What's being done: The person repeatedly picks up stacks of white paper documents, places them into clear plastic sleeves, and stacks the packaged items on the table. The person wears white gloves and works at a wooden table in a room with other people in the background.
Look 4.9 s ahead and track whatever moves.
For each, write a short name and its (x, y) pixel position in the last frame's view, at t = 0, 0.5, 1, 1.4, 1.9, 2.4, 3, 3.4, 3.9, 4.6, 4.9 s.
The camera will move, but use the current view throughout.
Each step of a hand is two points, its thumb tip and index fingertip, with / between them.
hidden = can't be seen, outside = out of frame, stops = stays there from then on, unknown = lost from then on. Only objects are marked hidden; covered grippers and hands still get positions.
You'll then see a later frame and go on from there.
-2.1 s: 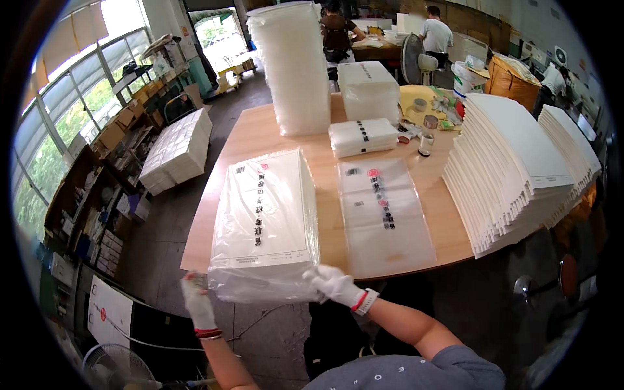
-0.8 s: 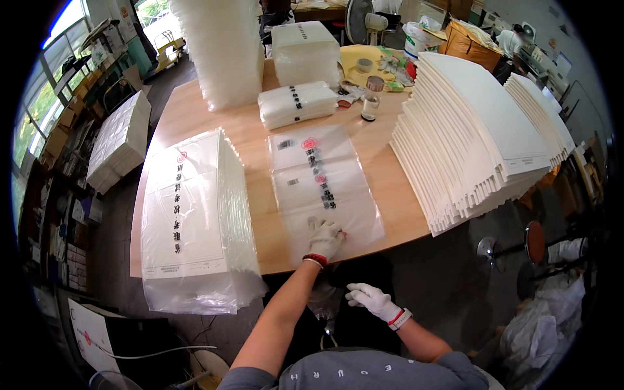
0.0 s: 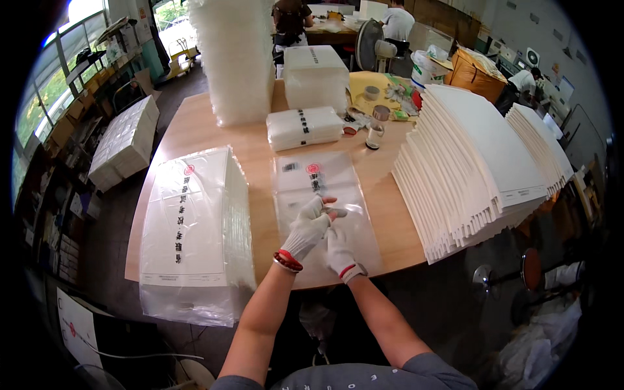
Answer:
clear printed plastic sleeve: (325, 216) (320, 235) (319, 246) (319, 246) (315, 237) (318, 234) (325, 242) (331, 245) (322, 295) (324, 293) (203, 239)
white paper stack: (492, 141) (492, 141) (513, 200) (452, 236) (431, 255) (386, 321) (352, 281) (339, 286) (324, 308) (324, 288) (203, 226)
left hand: (334, 213)/(335, 201) (331, 244)/(324, 219) (437, 258)/(457, 252) (403, 318)/(405, 263) (335, 233)/(330, 215) (325, 229)/(330, 221) (375, 279)/(383, 265) (317, 273)/(315, 260) (289, 351)/(282, 346) (312, 349)/(313, 348) (165, 319)/(169, 317)
right hand: (326, 243)/(327, 232) (478, 212)/(485, 197) (490, 262)/(483, 248) (491, 270)/(482, 255) (417, 305)/(422, 296) (412, 345)/(413, 334) (371, 304)/(375, 295) (374, 263)/(383, 246) (371, 344)/(376, 317) (379, 324)/(375, 316) (273, 293)/(264, 285)

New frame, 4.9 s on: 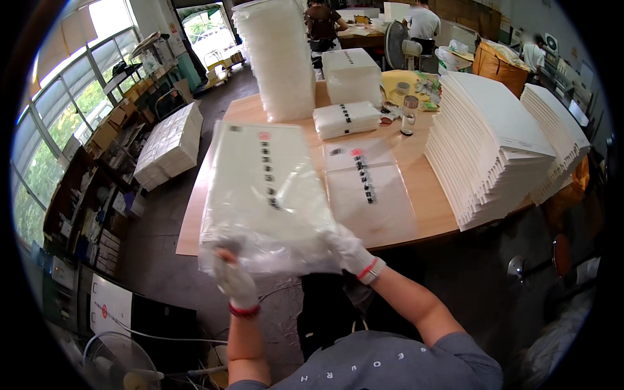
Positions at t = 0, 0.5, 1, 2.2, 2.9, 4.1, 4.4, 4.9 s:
clear printed plastic sleeve: (268, 195) (242, 192) stops
white paper stack: (268, 185) (242, 189) stops
clear printed plastic sleeve: (369, 190) (369, 190) (362, 179) (363, 180) (358, 190) (359, 204) (362, 202) (365, 252)
white paper stack: (507, 112) (507, 112) (507, 112) (507, 112) (480, 182) (377, 256) (372, 256) (367, 270)
left hand: (226, 259)/(230, 258) (292, 285)/(293, 281) (371, 219)/(369, 221) (370, 198)/(363, 180) (444, 207)/(447, 195) (378, 249)/(380, 232) (333, 244)/(327, 234) (330, 314)/(328, 310)
right hand: (326, 241)/(318, 236) (342, 278)/(337, 275) (391, 262)/(386, 261) (487, 168)/(490, 147) (507, 216)/(500, 208) (400, 232)/(412, 221) (402, 230)/(408, 219) (409, 309)/(418, 284)

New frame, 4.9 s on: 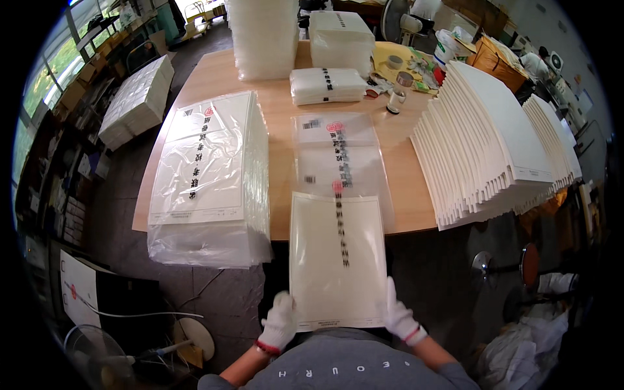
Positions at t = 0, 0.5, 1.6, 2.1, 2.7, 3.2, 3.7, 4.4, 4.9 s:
clear printed plastic sleeve: (339, 244) (339, 254) (203, 159) stops
white paper stack: (338, 261) (339, 247) (203, 155) stops
clear printed plastic sleeve: (341, 161) (341, 161) (341, 161) (357, 158) (352, 163) (360, 174) (351, 181) (351, 181) (361, 187)
white paper stack: (507, 119) (507, 119) (507, 119) (507, 119) (507, 119) (507, 119) (524, 156) (471, 206) (377, 228)
left hand: (295, 306)/(293, 302) (302, 315)/(305, 315) (330, 257)/(335, 248) (348, 207)/(346, 207) (357, 168)/(358, 161) (367, 194)/(367, 166) (462, 227)/(467, 217) (406, 280)/(419, 244) (401, 246)/(404, 227)
right hand: (379, 307)/(391, 282) (402, 317)/(396, 305) (349, 270)/(343, 266) (356, 214)/(353, 214) (334, 198)/(344, 178) (508, 182)/(521, 164) (516, 202)/(519, 192) (434, 261)/(446, 246) (386, 252)/(394, 238)

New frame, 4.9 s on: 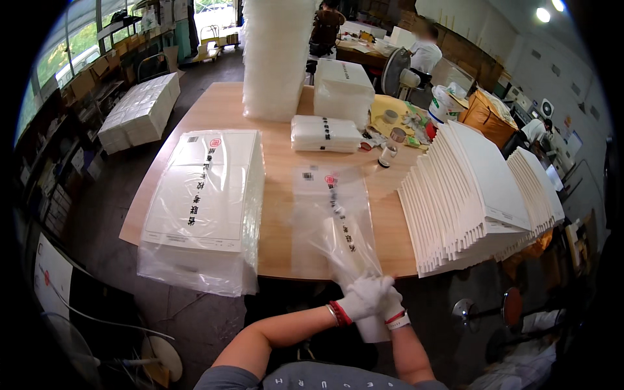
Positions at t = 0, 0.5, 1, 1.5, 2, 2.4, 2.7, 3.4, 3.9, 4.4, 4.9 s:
clear printed plastic sleeve: (343, 234) (331, 239) (322, 260) (319, 300) (314, 272) (196, 198) (201, 189) stops
white paper stack: (356, 273) (323, 290) (316, 299) (319, 295) (314, 267) (198, 189) (202, 185) stops
clear printed plastic sleeve: hidden hidden (340, 216) (340, 216) (340, 216) (340, 216) (340, 216) (344, 209) (343, 210) (346, 235) (337, 235)
white paper stack: (492, 174) (492, 174) (492, 174) (492, 174) (492, 174) (492, 174) (492, 174) (492, 174) (492, 174) (489, 175) (484, 204)
left hand: (378, 289)/(382, 272) (287, 269)/(285, 256) (275, 302)/(271, 298) (276, 354)/(280, 348) (295, 343)/(294, 341) (137, 245)/(140, 244) (230, 302)/(232, 302) (337, 241)/(334, 241) (345, 222)/(348, 212) (348, 243)/(348, 222) (429, 259)/(439, 250)
right hand: (364, 295)/(371, 282) (364, 273)/(374, 259) (360, 308)/(367, 284) (359, 354)/(363, 340) (341, 316)/(332, 308) (230, 269)/(225, 274) (298, 303)/(291, 301) (343, 253)/(339, 250) (326, 248)/(330, 240) (481, 214)/(492, 195) (477, 250)/(478, 246)

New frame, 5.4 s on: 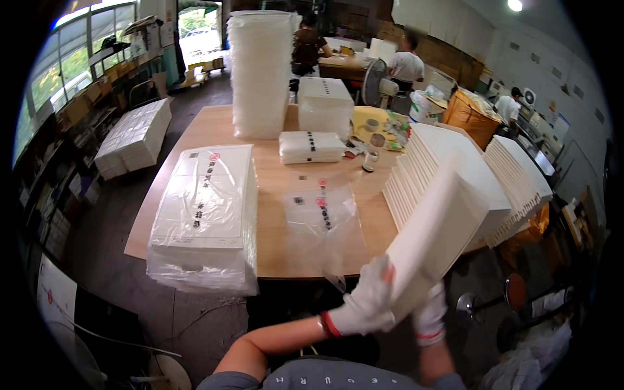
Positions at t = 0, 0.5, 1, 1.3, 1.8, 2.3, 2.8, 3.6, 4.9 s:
clear printed plastic sleeve: (325, 224) (326, 227) (335, 232) (329, 234) (323, 263) (318, 286) (296, 257) (209, 198) (209, 198)
white paper stack: (434, 239) (428, 259) (348, 277) (333, 285) (319, 297) (319, 276) (296, 250) (210, 195) (210, 195)
clear printed plastic sleeve: hidden hidden hidden hidden (326, 205) (326, 205) (326, 205) (326, 205) (329, 225)
left hand: (390, 306)/(391, 267) (351, 228)/(354, 225) (363, 281)/(365, 268) (309, 265)/(312, 253) (280, 308)/(275, 304) (268, 347)/(272, 345) (281, 325)/(277, 323) (314, 288)/(316, 283) (335, 232)/(333, 218)
right hand: (436, 279)/(426, 264) (407, 304)/(410, 298) (360, 285)/(374, 275) (365, 268)/(374, 253) (358, 309)/(366, 287) (368, 343)/(369, 328) (330, 301)/(322, 294) (338, 304)/(333, 304) (355, 258)/(353, 252)

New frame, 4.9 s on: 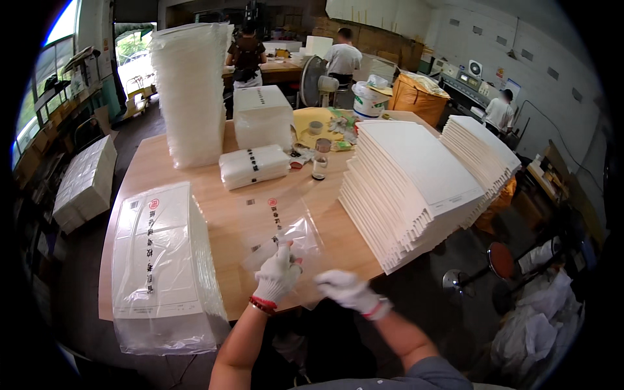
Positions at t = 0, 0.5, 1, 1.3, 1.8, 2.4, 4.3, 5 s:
clear printed plastic sleeve: (285, 255) (288, 257) (288, 257) (288, 257) (292, 261) (281, 256) (150, 255) (150, 255)
white paper stack: (429, 164) (433, 158) (403, 247) (399, 254) (330, 292) (294, 310) (149, 251) (149, 251)
clear printed plastic sleeve: (276, 222) (276, 222) (276, 222) (276, 222) (276, 222) (276, 222) (276, 222) (278, 235)
left hand: (293, 263)/(287, 247) (351, 280)/(352, 267) (379, 310)/(373, 274) (372, 339)/(371, 311) (342, 292)/(340, 277) (254, 297)/(245, 285) (237, 350)/(238, 347) (284, 263)/(283, 264)
right hand: (321, 286)/(318, 280) (447, 191)/(446, 184) (462, 256)/(448, 258) (388, 303)/(389, 287) (355, 319)/(353, 306) (327, 285)/(331, 265) (280, 338)/(274, 337) (303, 278)/(303, 276)

